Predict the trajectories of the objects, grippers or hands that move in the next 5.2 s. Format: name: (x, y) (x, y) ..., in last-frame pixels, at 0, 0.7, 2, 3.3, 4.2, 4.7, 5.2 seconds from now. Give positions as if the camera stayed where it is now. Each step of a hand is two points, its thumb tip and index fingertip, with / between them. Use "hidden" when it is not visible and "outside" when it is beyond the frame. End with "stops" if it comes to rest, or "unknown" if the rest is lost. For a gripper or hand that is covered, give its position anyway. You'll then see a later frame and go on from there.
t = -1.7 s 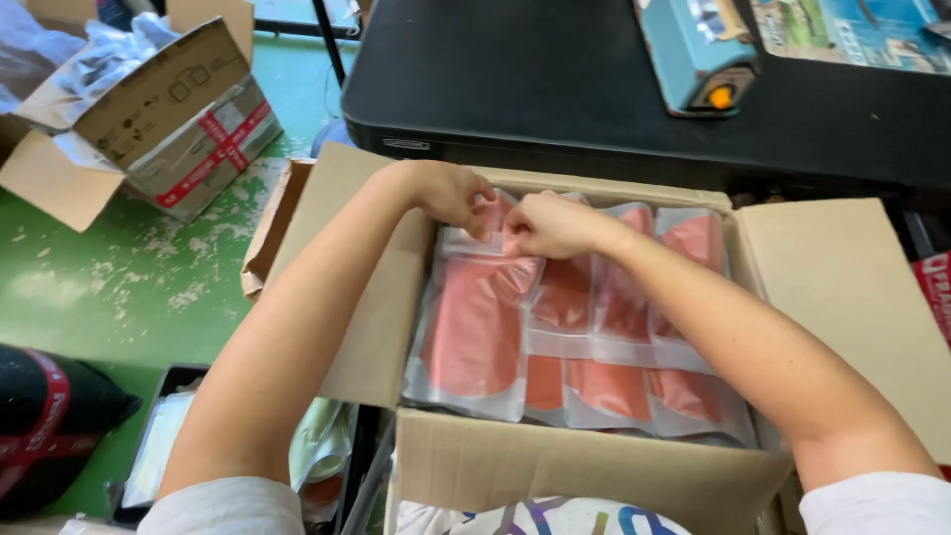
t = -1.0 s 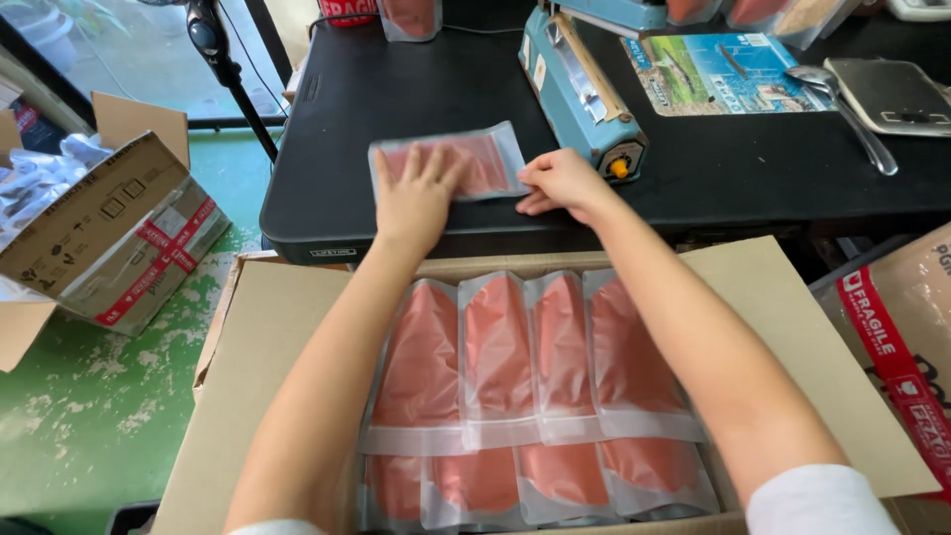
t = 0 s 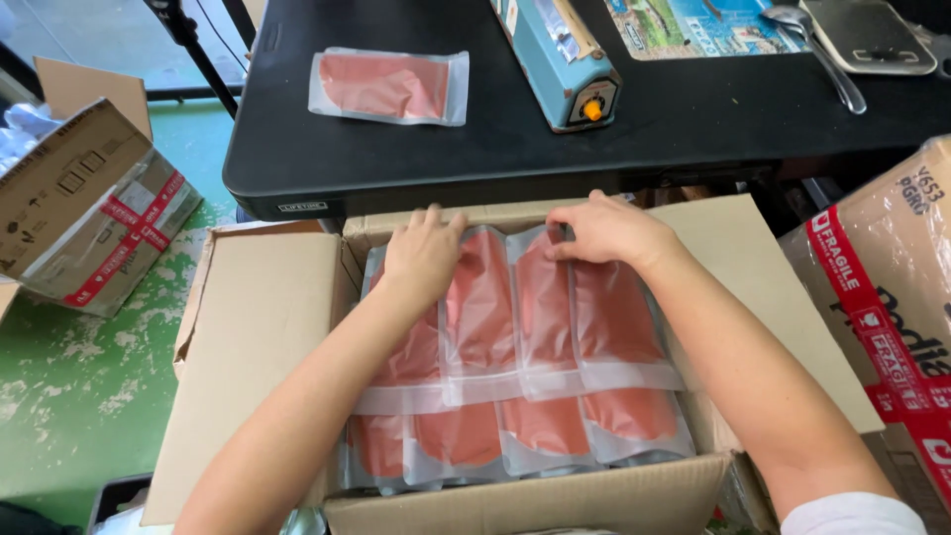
bunch of red powder pouches: (513, 320) (500, 362) (343, 114) hidden hidden (365, 74) (365, 74)
pouch of red powder: hidden hidden (519, 404) (507, 344) (365, 128) (366, 203) (362, 166)
pouch of red powder: hidden hidden (596, 391) (591, 334) hidden hidden hidden
left hand: (458, 252)/(460, 226) (449, 300)/(455, 286) (371, 153)/(270, 31) (431, 265)/(416, 262) (398, 109)/(370, 86) (390, 140)/(376, 145) (354, 129)/(346, 147)
right hand: (545, 255)/(548, 227) (557, 310)/(561, 289) (327, 128)/(274, 71) (509, 280)/(519, 258) (461, 25)/(485, 58) (416, 204)/(419, 141) (414, 194)/(391, 130)

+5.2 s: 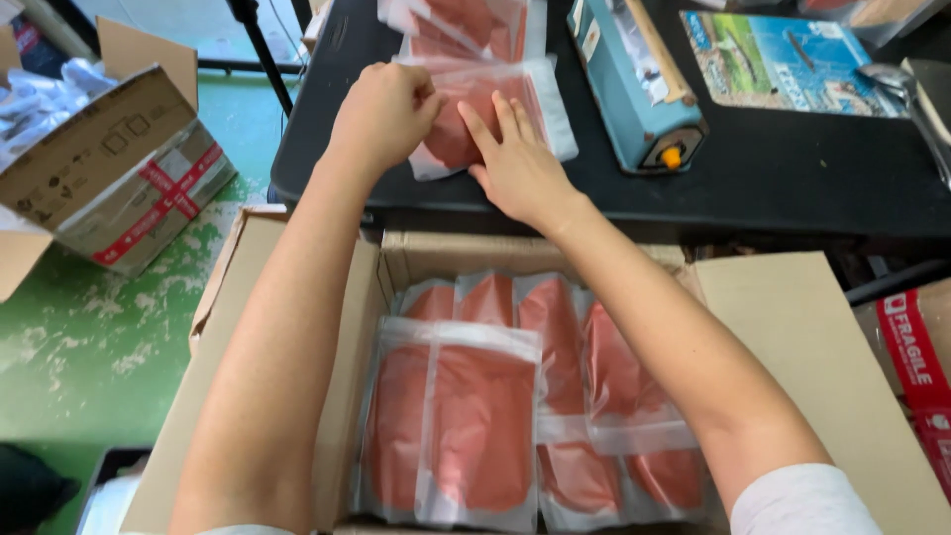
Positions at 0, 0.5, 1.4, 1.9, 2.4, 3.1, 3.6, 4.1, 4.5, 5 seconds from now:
pouch of red powder: (481, 424) (480, 336) (488, 163) (508, 170) (528, 150) (573, 91) (581, 94) stops
pouch of red powder: (483, 116) (493, 225) stops
blue heat sealer: (635, 77) (635, 77) (635, 77) (635, 77) (635, 77) (635, 77) (666, 120) (649, 121) stops
left hand: (433, 98)/(421, 115) (415, 196)/(437, 208) (456, 139)/(385, 98) (438, 121)/(426, 158) (414, 111)/(403, 160) (466, 45)/(449, 96) (498, 50)/(482, 91) (506, 51)/(487, 91) stops
right hand: (473, 170)/(464, 105) (430, 266)/(455, 252) (543, 117)/(568, 103) (561, 130)/(597, 92) (618, 110)/(611, 110) (857, 1)/(839, 25) (712, 93)/(688, 72) (708, 113)/(686, 87) (706, 113)/(686, 88) (702, 124)/(674, 140)

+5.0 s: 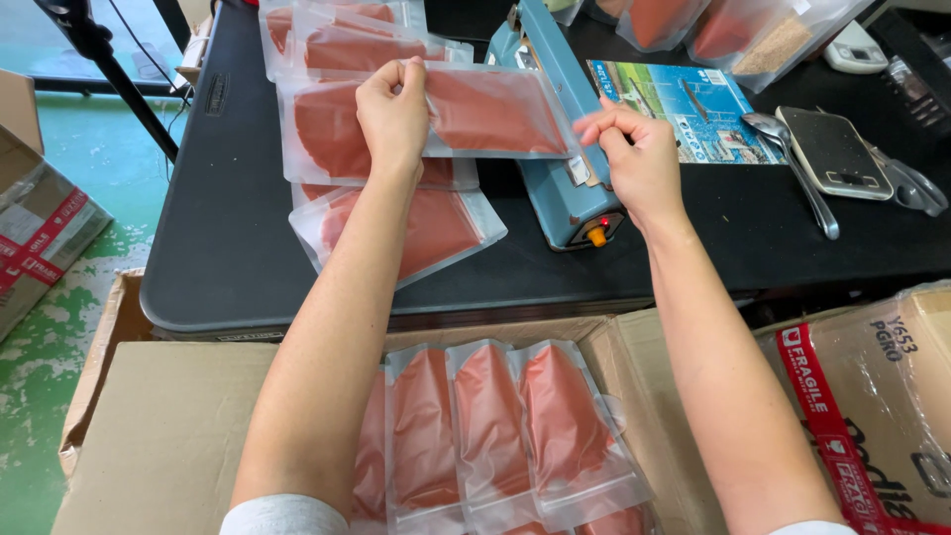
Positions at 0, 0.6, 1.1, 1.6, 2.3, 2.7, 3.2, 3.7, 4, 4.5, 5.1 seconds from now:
pouch of red powder: (487, 111) (493, 111) (486, 125) (605, 167) (739, 223) stops
pouch of red powder: (342, 137) (342, 137) (342, 137) (342, 137) (342, 137) (400, 135) (458, 125) (457, 123) (457, 123) (460, 123) (469, 121)
blue heat sealer: (557, 137) (574, 134) (611, 153) (707, 155) (707, 155) (612, 176) (528, 141) (510, 140) (509, 142) (509, 143) (539, 133)
left hand: (412, 65)/(398, 105) (414, 64)/(399, 108) (406, 77)/(411, 109) (478, 149)/(460, 189) (303, 95)/(217, 82) (322, 70)/(323, 118) (381, 85)/(388, 126) (388, 79)/(395, 125) (388, 80)/(395, 126) (389, 82)/(393, 130) (399, 81)/(409, 122)
right hand: (603, 130)/(580, 147) (618, 129)/(595, 143) (611, 106)/(604, 123) (703, 150)/(709, 165) (707, 61)/(703, 107) outside/(604, 81) (564, 55)/(621, 110) (569, 82)/(611, 142) (571, 83)/(612, 142) (579, 87)/(614, 144) (593, 114)/(612, 153)

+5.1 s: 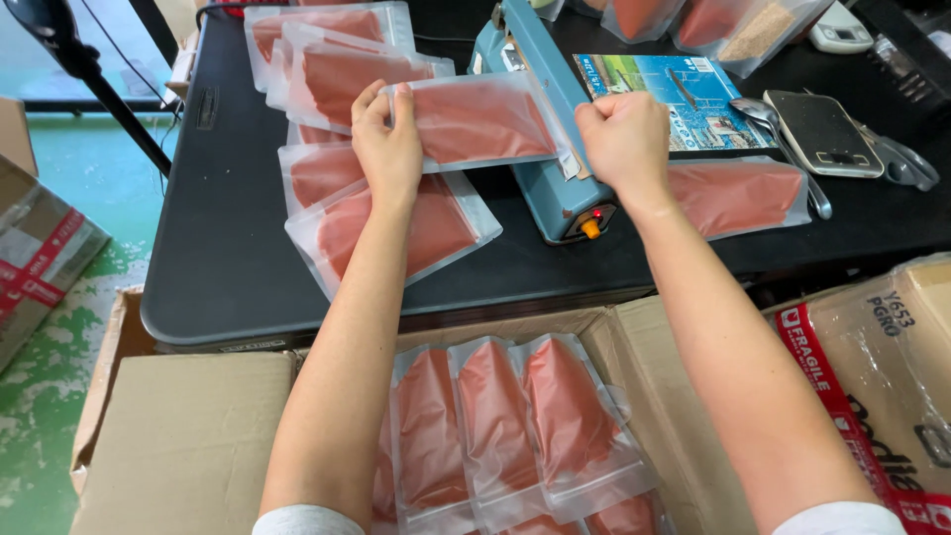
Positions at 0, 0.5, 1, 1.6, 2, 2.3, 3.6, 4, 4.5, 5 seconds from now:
pouch of red powder: (470, 122) (484, 126) (604, 161) (736, 156) stops
pouch of red powder: (401, 235) (401, 235) (401, 235) (437, 218) (475, 152) (469, 148) (477, 150) (480, 149) (479, 155) (489, 160)
blue heat sealer: (541, 131) (602, 133) (749, 119) (749, 119) (596, 143) (538, 145) (538, 151) (535, 145) (625, 147) (658, 120)
left hand: (400, 88)/(411, 127) (393, 96)/(408, 126) (485, 151)/(487, 195) (367, 202)/(352, 257) (382, 124)/(386, 167) (389, 119)/(380, 166) (402, 129)/(416, 153) (404, 130)/(417, 148) (403, 139)/(413, 153) (396, 133)/(416, 123)
right hand: (587, 108)/(607, 145) (588, 101)/(621, 124) (686, 138)/(680, 136) (765, 27)/(743, 45) outside/(586, 47) (601, 96)/(567, 80) (604, 127)/(566, 107) (605, 126)/(587, 148) (611, 132)/(592, 151) (626, 68)/(621, 60)

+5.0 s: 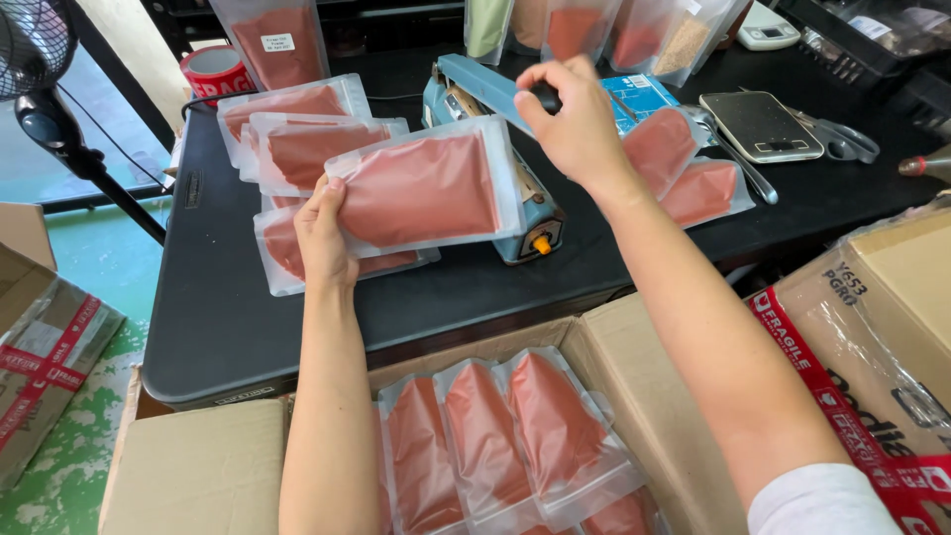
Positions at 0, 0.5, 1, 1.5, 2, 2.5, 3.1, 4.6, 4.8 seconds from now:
pouch of red powder: (423, 189) (426, 209) (438, 229) (441, 240) (480, 221) (536, 192) (604, 157) stops
pouch of red powder: (305, 247) (305, 247) (305, 247) (305, 247) (305, 247) (305, 247) (403, 208) (397, 158) (407, 160)
blue heat sealer: (493, 156) (493, 156) (493, 156) (493, 156) (493, 156) (493, 156) (475, 146) (413, 141) (416, 145)
left hand: (339, 178)/(358, 167) (332, 189)/(355, 190) (344, 177)/(351, 211) (350, 179)/(358, 208) (364, 181)/(397, 186) (315, 207)/(318, 212) (319, 203)/(322, 221) (341, 154)/(358, 172) (349, 157)/(361, 170)
right hand: (522, 95)/(518, 89) (514, 138)/(536, 127) (503, 269)/(507, 274) (513, 333)/(519, 357) (574, 249)/(576, 251) (653, 138)/(659, 149) (479, 37)/(530, 86) (500, 125)/(484, 119) (506, 130)/(489, 143)

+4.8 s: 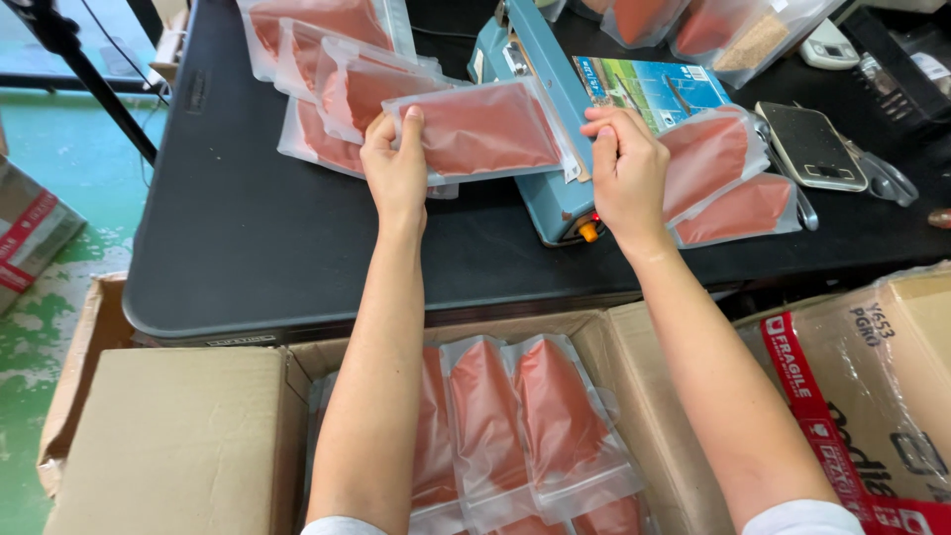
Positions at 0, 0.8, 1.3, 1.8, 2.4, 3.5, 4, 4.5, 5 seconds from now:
pouch of red powder: (739, 210) (739, 210) (739, 210) (739, 210) (739, 210) (770, 275) (520, 150) (181, 285) hidden
pouch of red powder: (701, 160) (701, 160) (701, 160) (676, 187) (650, 183) (721, 196) (399, 99) (136, 228) hidden
pouch of red powder: (478, 131) (490, 141) (518, 185) (680, 283) (681, 288) (604, 263) (224, 234) (84, 277) hidden
blue heat sealer: (542, 131) (583, 131) (622, 126) stops
left hand: (414, 114)/(423, 131) (415, 117)/(423, 145) (426, 148)/(430, 162) (631, 253)/(605, 281) (638, 252)/(608, 289) (551, 190)/(517, 233) (113, 116)/(93, 184) (82, 272)/(8, 241) (297, 218)/(299, 198)
right hand: (609, 124)/(584, 134) (626, 131)/(609, 155) (687, 103)/(698, 41) (726, 199)/(741, 171) (713, 199)/(719, 183) (814, 203)/(824, 199) (513, 23)/(513, 22) (158, 216)/(138, 170) (363, 155)/(353, 146)

